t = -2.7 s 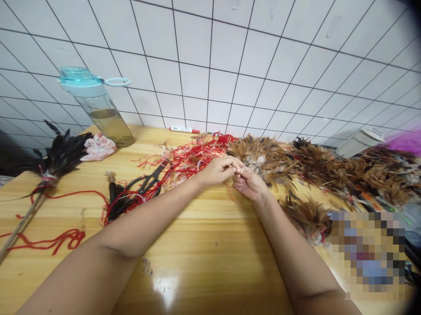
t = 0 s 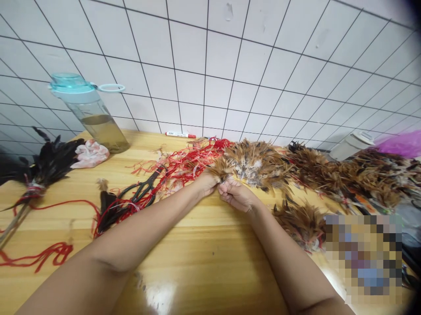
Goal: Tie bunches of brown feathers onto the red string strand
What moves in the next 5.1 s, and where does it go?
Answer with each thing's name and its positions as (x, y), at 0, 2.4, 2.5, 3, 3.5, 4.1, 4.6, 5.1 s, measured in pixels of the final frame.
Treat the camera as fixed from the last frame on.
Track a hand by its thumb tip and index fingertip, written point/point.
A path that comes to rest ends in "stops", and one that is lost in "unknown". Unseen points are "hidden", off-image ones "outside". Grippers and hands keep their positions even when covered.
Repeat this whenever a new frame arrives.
red string strand: (218, 184) (227, 184) (227, 185) stops
small brown feather bunch: (220, 167) (230, 163) stops
left hand: (231, 178)/(230, 173) (228, 172)/(229, 170) (229, 173)/(231, 171) (226, 170)/(230, 170) (227, 172)/(227, 169) (232, 174)/(231, 171) (235, 176)/(233, 173) (232, 175)/(232, 171)

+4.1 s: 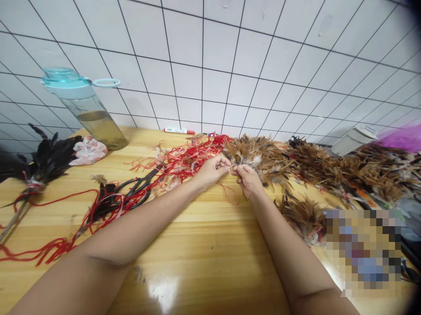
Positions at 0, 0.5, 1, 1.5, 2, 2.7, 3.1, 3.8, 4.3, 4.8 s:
red string strand: (224, 182) (225, 182) (224, 183) (228, 184) (227, 185) (218, 188) (222, 195) (217, 190) stops
small brown feather bunch: (231, 162) (231, 162) (229, 160) (232, 163) (234, 161) (224, 161) (234, 165) (215, 168) (228, 167) (228, 171)
left hand: (231, 169)/(230, 166) (234, 171)/(232, 168) (231, 170)/(231, 166) (231, 174)/(230, 177) (231, 172)/(229, 175) (222, 166)/(223, 170) (234, 175)/(232, 180) (225, 170)/(224, 170) (228, 168)/(227, 172) (231, 170)/(230, 172)
right hand: (236, 165)/(235, 169) (234, 166)/(233, 171) (231, 168)/(232, 173) (238, 166)/(237, 172) (234, 175)/(231, 176) (232, 166)/(233, 175) (240, 165)/(238, 172) (226, 175)/(227, 183) (232, 169)/(235, 171) (227, 171)/(230, 172)

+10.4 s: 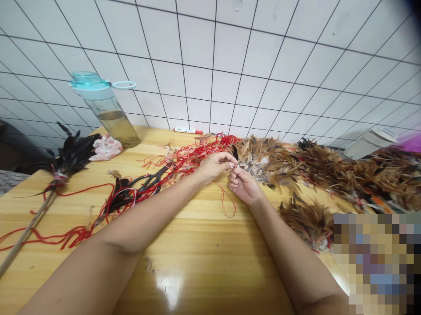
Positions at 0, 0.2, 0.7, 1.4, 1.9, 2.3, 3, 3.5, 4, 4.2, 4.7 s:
left hand: (236, 165)/(236, 163) (234, 165)/(239, 165) (234, 165)/(234, 165) (230, 169)/(238, 171) (229, 172)/(236, 174) (228, 176)/(232, 176) (232, 169)/(234, 169) stops
right hand: (235, 170)/(237, 173) (234, 170)/(237, 173) (232, 170)/(235, 176) (232, 172)/(234, 176) (230, 176)/(231, 180) (228, 178)/(228, 183) (232, 169)/(234, 174) (232, 171)/(234, 174) (234, 170)/(235, 175) (233, 170)/(234, 173) (230, 172)/(233, 176)

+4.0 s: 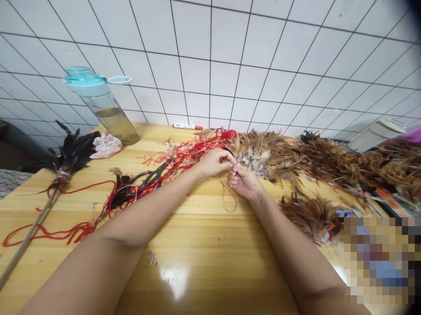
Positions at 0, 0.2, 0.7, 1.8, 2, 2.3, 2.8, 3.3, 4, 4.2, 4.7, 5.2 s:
right hand: (235, 165)/(236, 170) (233, 165)/(235, 168) (230, 167)/(234, 171) (229, 164)/(228, 173) unknown

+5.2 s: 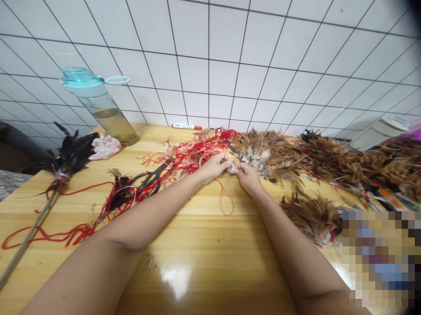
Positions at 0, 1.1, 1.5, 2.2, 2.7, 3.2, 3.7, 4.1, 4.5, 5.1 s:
left hand: (234, 162)/(231, 164) (233, 170)/(232, 169) (235, 177)/(233, 174) (237, 176)/(233, 173) (238, 174)/(233, 173) (235, 175)/(233, 172) (235, 172)/(233, 169) (236, 170)/(236, 168) (235, 165)/(235, 162) (234, 161)/(234, 160)
right hand: (234, 170)/(234, 172) (235, 168)/(236, 169) (234, 171)/(234, 172) (235, 169)/(235, 167) (235, 171)/(236, 172) (240, 164)/(240, 163) (239, 166)/(236, 169) (240, 164)/(240, 166) (235, 168)/(233, 164) (234, 167)/(237, 162)

